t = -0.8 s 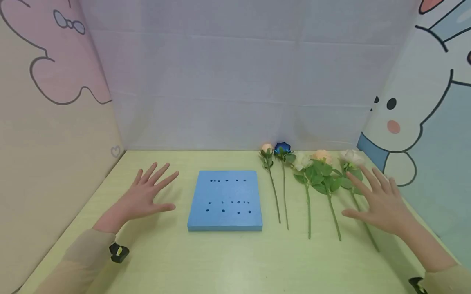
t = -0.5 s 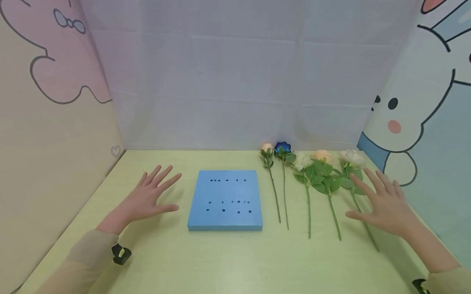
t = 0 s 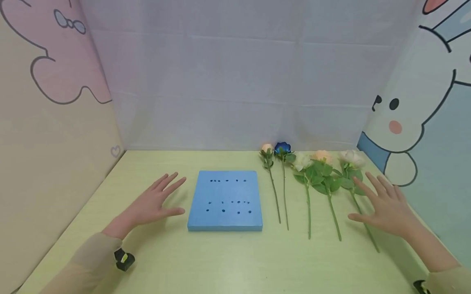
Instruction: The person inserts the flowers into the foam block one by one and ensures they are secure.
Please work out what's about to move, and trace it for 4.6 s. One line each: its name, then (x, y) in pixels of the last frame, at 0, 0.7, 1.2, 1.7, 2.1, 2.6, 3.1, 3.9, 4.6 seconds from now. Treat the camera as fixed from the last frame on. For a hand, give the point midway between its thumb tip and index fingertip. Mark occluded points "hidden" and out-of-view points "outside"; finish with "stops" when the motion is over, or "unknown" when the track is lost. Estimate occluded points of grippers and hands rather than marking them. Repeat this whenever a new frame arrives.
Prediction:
pale pink rose: (352, 189) (352, 189) (352, 189) (352, 189) (348, 189) (347, 188) (348, 176) (295, 135) (252, 122)
left hand: (183, 195) (190, 198) (193, 202) stops
right hand: (351, 197) (352, 202) (357, 211) (356, 210) (354, 208) (352, 205) (351, 197) (293, 166) (246, 153)

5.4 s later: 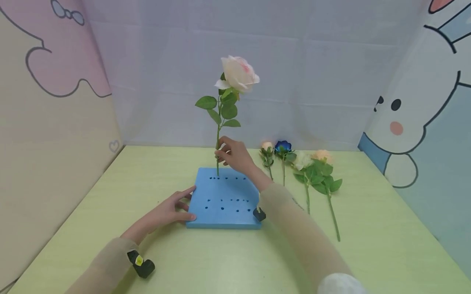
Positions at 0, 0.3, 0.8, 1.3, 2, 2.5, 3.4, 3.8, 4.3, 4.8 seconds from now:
pale pink rose: (220, 121) (216, 123) (211, 125) (214, 126) (206, 128) (210, 128) stops
right hand: (215, 152) (211, 154) (208, 158) (208, 164) (207, 166) (208, 166) stops

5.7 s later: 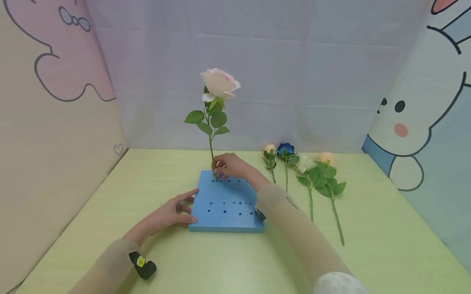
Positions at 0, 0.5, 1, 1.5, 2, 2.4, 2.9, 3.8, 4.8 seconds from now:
right hand: (212, 172) (212, 171) (212, 171) (213, 172) (212, 167) (216, 162) (231, 158) (263, 165) (311, 178)

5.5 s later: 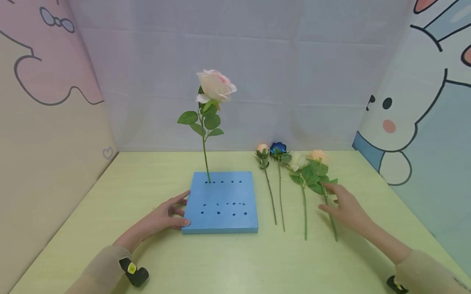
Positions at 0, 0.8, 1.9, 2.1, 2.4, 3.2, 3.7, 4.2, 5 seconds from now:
peach rose with broad leaves: (324, 190) (324, 190) (327, 189) (327, 186) (328, 176) (309, 159) (291, 147) (273, 138) (255, 133)
right hand: (320, 195) (325, 207) (331, 203) (331, 200) (330, 195) (307, 182) (290, 173) (272, 167) (253, 162)

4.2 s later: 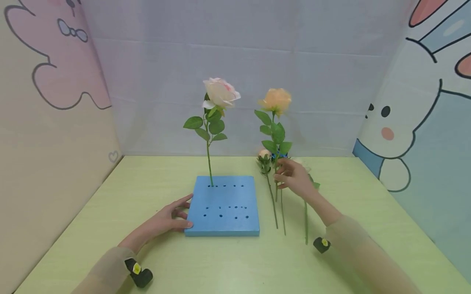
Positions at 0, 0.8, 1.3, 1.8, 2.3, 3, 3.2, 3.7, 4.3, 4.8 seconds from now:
peach rose with broad leaves: (274, 143) (257, 137) (254, 136) (249, 136) (245, 136) (242, 137) (241, 139) (243, 140) stops
right hand: (273, 171) (255, 166) (247, 164) (243, 162) (241, 163) (239, 164) (238, 166) (239, 168) stops

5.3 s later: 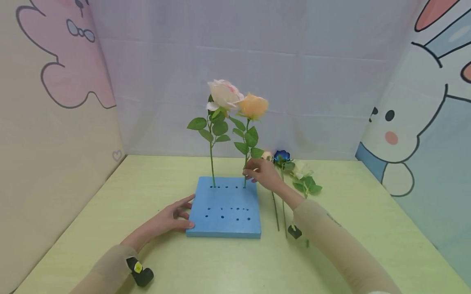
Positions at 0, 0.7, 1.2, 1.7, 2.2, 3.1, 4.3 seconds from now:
right hand: (243, 171) (241, 170) (245, 170) (253, 170) (277, 172) (304, 188) (305, 205)

